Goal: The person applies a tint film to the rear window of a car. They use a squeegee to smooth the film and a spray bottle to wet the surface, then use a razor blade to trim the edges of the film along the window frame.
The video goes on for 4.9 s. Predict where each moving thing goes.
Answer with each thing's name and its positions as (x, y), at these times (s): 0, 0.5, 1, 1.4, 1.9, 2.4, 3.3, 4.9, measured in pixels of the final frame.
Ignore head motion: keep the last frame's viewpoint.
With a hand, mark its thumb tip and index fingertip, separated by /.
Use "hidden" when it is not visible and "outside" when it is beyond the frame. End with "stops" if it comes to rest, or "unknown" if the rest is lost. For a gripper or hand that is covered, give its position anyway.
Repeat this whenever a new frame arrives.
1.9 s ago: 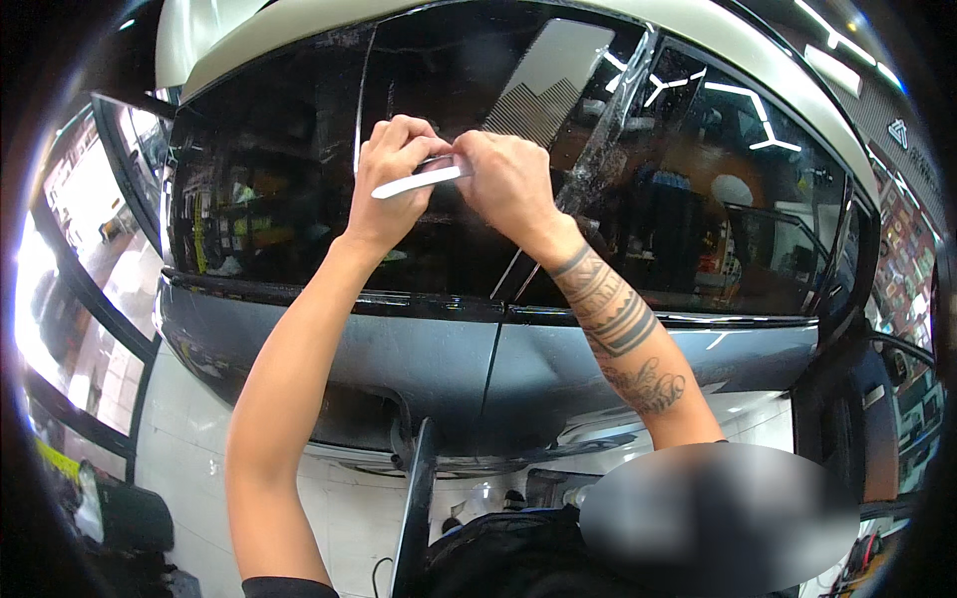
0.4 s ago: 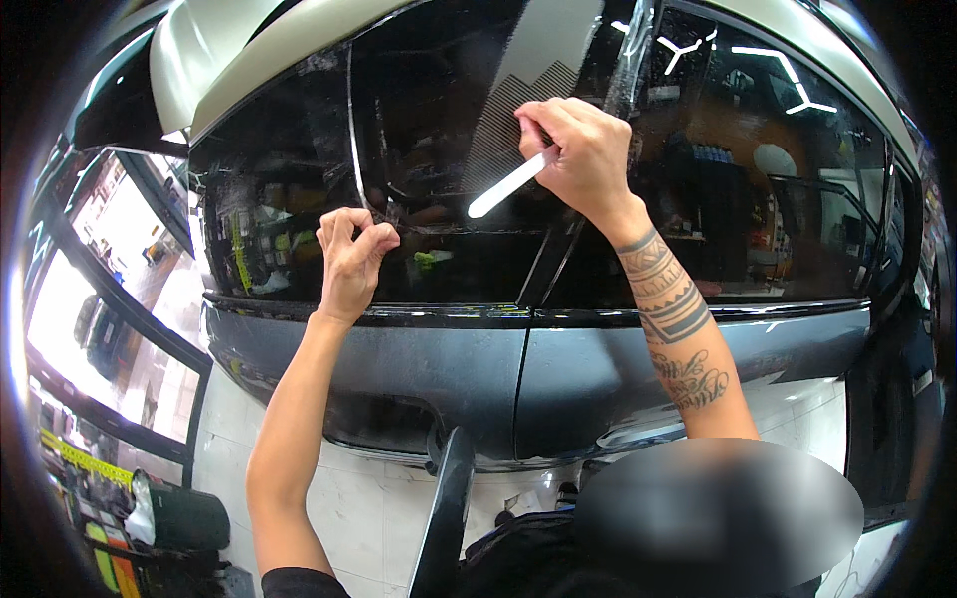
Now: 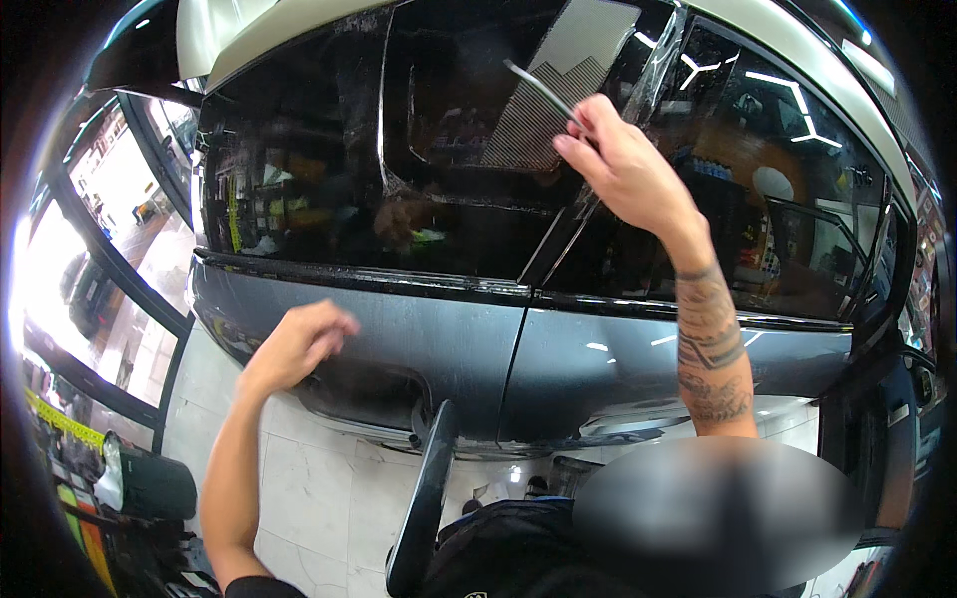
slim silver utility knife: (550, 99) (356, 365) (292, 489) outside hidden hidden hidden hidden
clear spray bottle with yellow band: hidden hidden hidden (598, 487) (598, 487) (598, 487) (623, 508) (618, 456)
left hand: (334, 345)/(346, 338) (289, 460)/(282, 430) (237, 452)/(287, 469) outside (305, 576)/(306, 572) outside (408, 590)/(406, 584) (484, 174)/(492, 181)
right hand: (560, 144)/(579, 137) (413, 389)/(396, 373) (337, 543)/(313, 499) unknown

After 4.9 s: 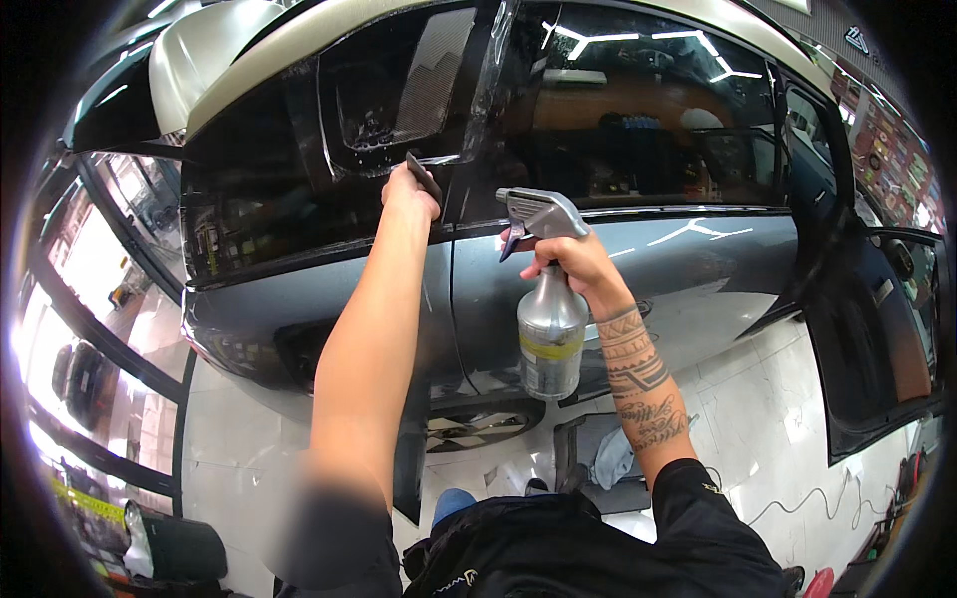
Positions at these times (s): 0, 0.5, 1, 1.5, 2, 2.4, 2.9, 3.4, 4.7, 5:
clear spray bottle with yellow band: (552, 321) (481, 302) (456, 292) (458, 272) (448, 273) (456, 275) (451, 274) (459, 269) (614, 438) (609, 435)
black squeegee card: (423, 176) (425, 198) (408, 201) (385, 196) (396, 207) (395, 198) (387, 210) (415, 197) (429, 191) (442, 204)
left hand: (406, 157)/(412, 160) (410, 158)/(416, 161) (403, 158)/(409, 157) (391, 150)/(408, 153) (390, 156)/(400, 155) (380, 160)/(385, 159) (383, 167)/(393, 158) (419, 147)/(430, 152) (443, 145)/(438, 151) (440, 153)/(436, 161)
right hand: (539, 253)/(518, 218) (472, 219)/(464, 205) (453, 210)/(440, 193) (473, 189)/(457, 176) (450, 181)/(440, 178) (444, 186)/(433, 183) (447, 183)/(436, 179) (468, 177)/(457, 171) (612, 442)/(620, 436) (588, 373)/(589, 361)

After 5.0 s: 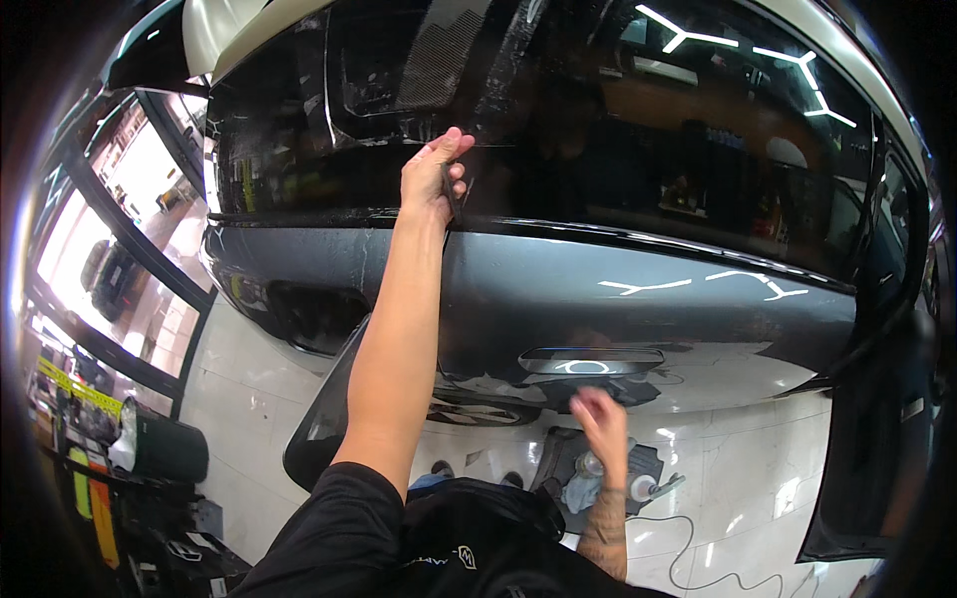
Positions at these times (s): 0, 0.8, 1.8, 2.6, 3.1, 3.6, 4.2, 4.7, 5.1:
black squeegee card: (450, 185) (469, 73) (391, 76) (412, 36) (407, 38) (412, 78) outside (469, 117) (474, 118)
clear film sheet: (422, 72) (445, 56) (442, 71) (452, 62) (446, 70) (439, 68) (448, 61) (439, 60) (437, 61)
left hand: (456, 126)/(454, 135) (490, 130)/(495, 136) (487, 131)/(494, 136) (494, 132)/(501, 136) (492, 132)/(499, 136) (487, 134)/(493, 137) (495, 134)/(501, 138) (489, 133)/(495, 137) (486, 135)/(492, 138)
right hand: (573, 408)/(579, 394) (470, 68)/(478, 53) (392, 70)/(394, 68) (412, 47)/(397, 38) (410, 61)/(405, 35) (416, 71)/(411, 64) outside (482, 93)/(462, 89) (489, 100)/(465, 101)

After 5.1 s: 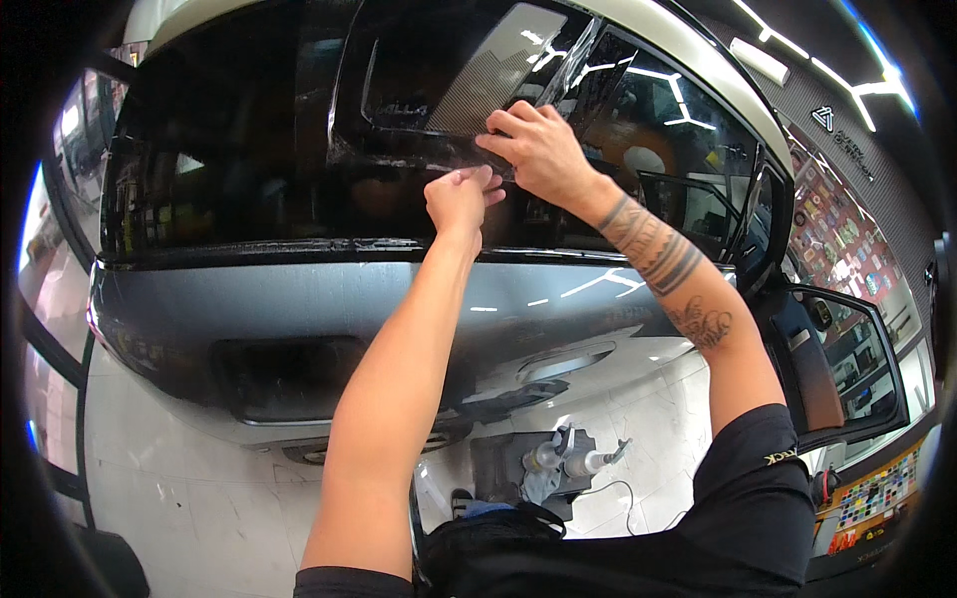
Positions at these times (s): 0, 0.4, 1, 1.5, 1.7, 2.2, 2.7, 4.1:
black squeegee card: (498, 152) (497, 131) (420, 41) (428, 22) (414, 47) (397, 75) (385, 112) (387, 163)
right hand: (518, 138)/(491, 133) (503, 130)/(490, 117) (407, 47)/(428, 36) (428, 39)/(409, 7) (414, 59)/(398, 15) (408, 93)/(395, 27) (398, 129)/(384, 54) (398, 186)/(381, 113)

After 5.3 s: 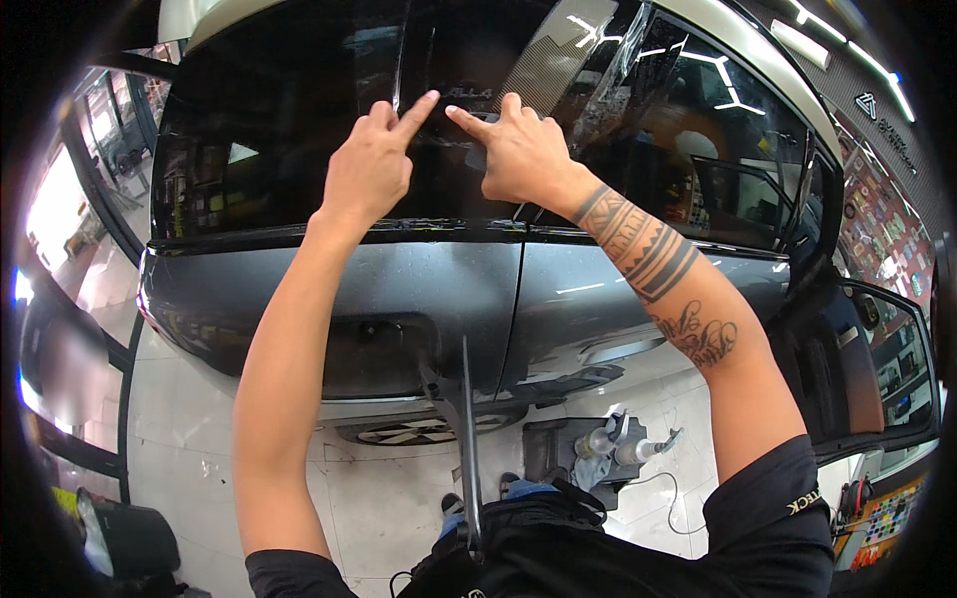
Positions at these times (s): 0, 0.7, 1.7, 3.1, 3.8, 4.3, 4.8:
black squeegee card: (486, 157) (497, 153) (597, 214) (447, 57) (443, 104) (464, 66) (463, 44)
left hand: (392, 149)/(434, 94) (386, 155)/(447, 101) (451, 168)/(444, 107) (503, 173)/(456, 110) (495, 175)/(464, 112) stops
right hand: (501, 167)/(454, 108) (521, 163)/(470, 109) (585, 236)/(580, 177) (474, 67)/(449, 69) (477, 105)/(442, 104) (472, 65)/(455, 60) (459, 31)/(474, 33)

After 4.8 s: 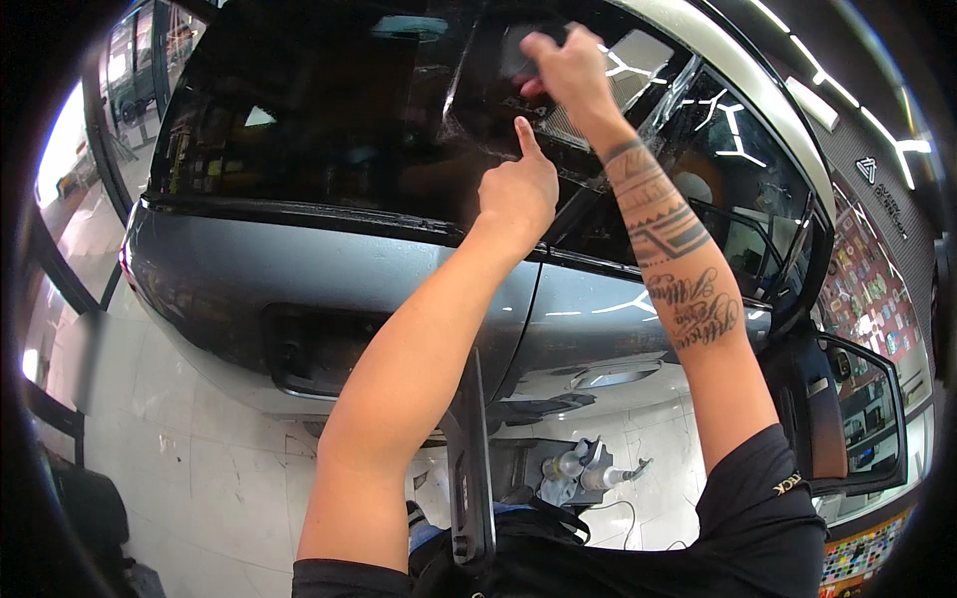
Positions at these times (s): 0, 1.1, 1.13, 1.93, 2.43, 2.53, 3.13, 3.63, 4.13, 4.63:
clear spray bottle with yellow band: (565, 465) (565, 465) (565, 465) (565, 465) (565, 465) (565, 465) (565, 465) (568, 467) (601, 403) (525, 306)
black squeegee card: (523, 54) (524, 64) (525, 71) (492, 189) (455, 175) (448, 173) (499, 170) (506, 167) (483, 169) (481, 159)
clear film sheet: (556, 90) (556, 90) (556, 90) (556, 90) (510, 109) (535, 108) (540, 109) (552, 96) (568, 81) (579, 73)
left hand: (529, 189)/(508, 120) (529, 192)/(507, 121) (527, 192)/(506, 121) (499, 145)/(480, 130) (450, 119)/(434, 102) (484, 135)/(470, 100) (531, 148)/(480, 108) (517, 141)/(450, 99) (522, 140)/(475, 116) (532, 145)/(477, 110)
right hand: (524, 41)/(535, 46) (532, 83)/(509, 68) (534, 79)/(506, 67) (505, 172)/(497, 162) (588, 465)/(593, 461) (581, 466)/(593, 463) (555, 480)/(561, 461) (571, 475)/(563, 448) (608, 319)/(583, 282) (564, 198)/(546, 175)

